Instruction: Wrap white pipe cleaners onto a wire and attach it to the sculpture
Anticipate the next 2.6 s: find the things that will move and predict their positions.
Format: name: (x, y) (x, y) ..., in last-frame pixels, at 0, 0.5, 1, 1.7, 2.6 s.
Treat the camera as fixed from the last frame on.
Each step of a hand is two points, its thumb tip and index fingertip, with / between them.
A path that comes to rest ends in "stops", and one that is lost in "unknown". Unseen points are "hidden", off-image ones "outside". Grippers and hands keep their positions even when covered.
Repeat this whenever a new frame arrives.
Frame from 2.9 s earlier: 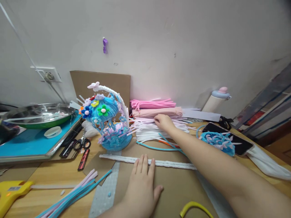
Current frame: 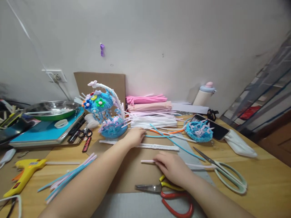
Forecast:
pale pink pipe cleaner: (177, 165) (173, 164) (173, 164) (168, 158) (167, 173)
small bunch of white pipe cleaners: (165, 136) (165, 128) (166, 131) (139, 163) (132, 159)
left hand: (147, 136)/(147, 132) (147, 127)/(147, 123) (148, 126)/(147, 122) (147, 157)/(149, 160) (138, 162)/(139, 162)
right hand: (157, 161)/(154, 164) (155, 163)/(152, 165) (156, 163)/(152, 165) (159, 163)/(154, 164) (153, 177)/(145, 172)

